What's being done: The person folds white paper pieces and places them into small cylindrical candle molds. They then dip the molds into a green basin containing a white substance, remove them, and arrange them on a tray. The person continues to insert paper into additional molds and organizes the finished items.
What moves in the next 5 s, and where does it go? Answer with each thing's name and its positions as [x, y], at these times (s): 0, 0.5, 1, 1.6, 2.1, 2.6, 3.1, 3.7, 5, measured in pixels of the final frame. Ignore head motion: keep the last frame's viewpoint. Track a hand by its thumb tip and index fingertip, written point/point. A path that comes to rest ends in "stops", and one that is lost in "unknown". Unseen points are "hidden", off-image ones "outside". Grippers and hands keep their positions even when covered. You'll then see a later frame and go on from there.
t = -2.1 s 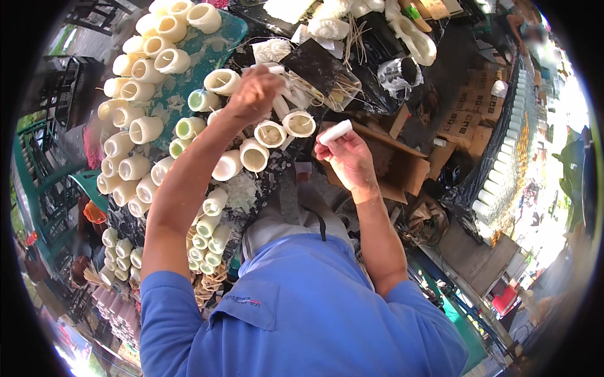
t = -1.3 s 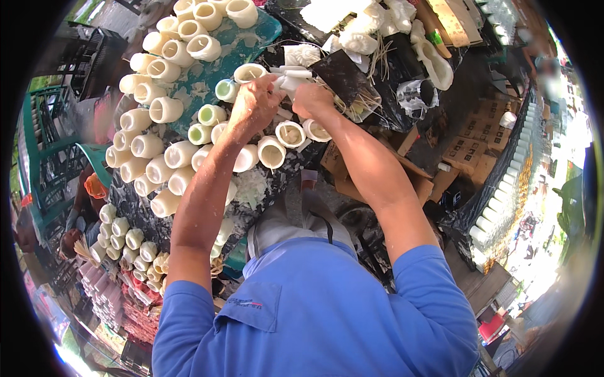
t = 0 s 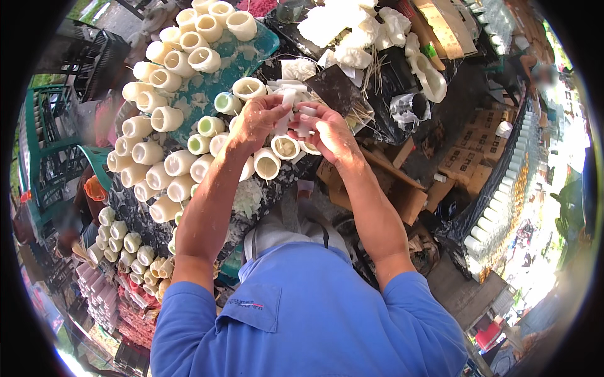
slender white wax stick: [285, 111] [273, 138] [275, 129] [278, 119] [288, 126] hidden hidden hidden hidden
left hand: [290, 102]/[295, 102] [292, 126]/[286, 138] [276, 136]/[275, 141] [275, 103]/[282, 100] [272, 113]/[274, 104] [269, 140]/[275, 137] [273, 136]/[280, 130] [275, 137]/[277, 135] [272, 134]/[278, 124]
right hand: [302, 114]/[295, 107] [297, 129]/[293, 117] [295, 128]/[299, 125] [281, 121]/[276, 114] [290, 140]/[289, 138] [294, 149]/[297, 149] [293, 149]/[295, 148] [297, 163]/[294, 153] [287, 159]/[291, 152]

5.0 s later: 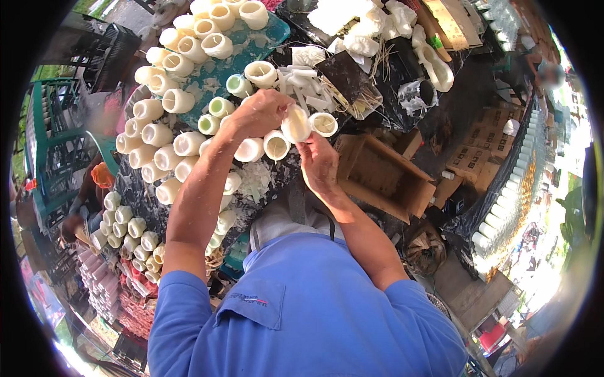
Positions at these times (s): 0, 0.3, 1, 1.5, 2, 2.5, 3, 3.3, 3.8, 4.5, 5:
white cylindrical candle mold with wick: [295, 124] [309, 97] [302, 156] [313, 234] [279, 233] [251, 236] [232, 250] [226, 237] [217, 236] [228, 219] [212, 203]
left hand: [282, 115]/[289, 106] [292, 95]/[293, 65] [293, 172]/[291, 109] [313, 233]/[293, 166] [295, 232]/[278, 184] [272, 231]/[252, 181] [245, 255]/[235, 197] [249, 243]/[225, 187] [236, 233]/[216, 188] [264, 221]/[225, 168] [248, 222]/[217, 157]
right hand: [297, 140]/[301, 134] [332, 110]/[324, 93] [307, 152]/[307, 105] [345, 197]/[327, 190] [306, 212]/[304, 195] [273, 226]/[269, 200] [271, 231]/[247, 208] [258, 214]/[239, 191] [257, 223]/[253, 211] [254, 228]/[237, 185] [251, 205]/[245, 146]

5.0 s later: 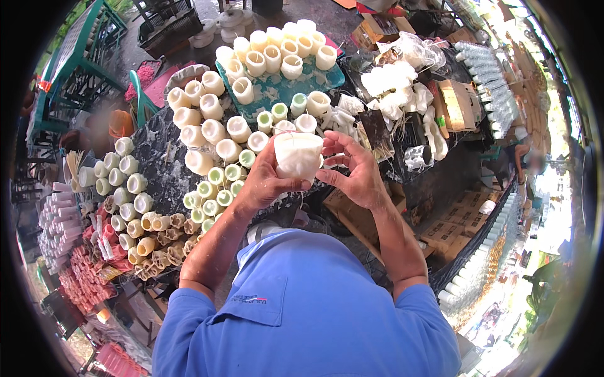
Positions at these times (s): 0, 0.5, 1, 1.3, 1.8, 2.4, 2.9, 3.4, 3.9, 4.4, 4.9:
white cylindrical candle mold with wick: [297, 156] [294, 160] [298, 116] [303, 62] [337, 70] stops
cream cylindrical candle mold: [326, 57] [326, 57] [326, 57] [326, 57] [326, 57] [326, 57] [322, 59] [349, 54] [325, 191] [302, 182] [308, 178]
left hand: [309, 187]/[298, 134] [297, 190]/[294, 141] [296, 143]/[290, 102] [295, 84]/[292, 59] [329, 80]/[331, 64] [329, 84]/[326, 70] [315, 72]/[317, 65] [338, 72]/[340, 65] [316, 206]/[320, 178] [293, 190]/[296, 177] [314, 190]/[312, 174]
right hand: [317, 174]/[325, 135] [297, 184]/[302, 138] [298, 137]/[296, 101] [305, 77]/[305, 53] [335, 79]/[341, 66] [341, 83]/[342, 66] [345, 87]/[351, 74] [338, 87]/[361, 62] [317, 205]/[322, 181] [324, 195]/[324, 179] [325, 175]/[325, 167]

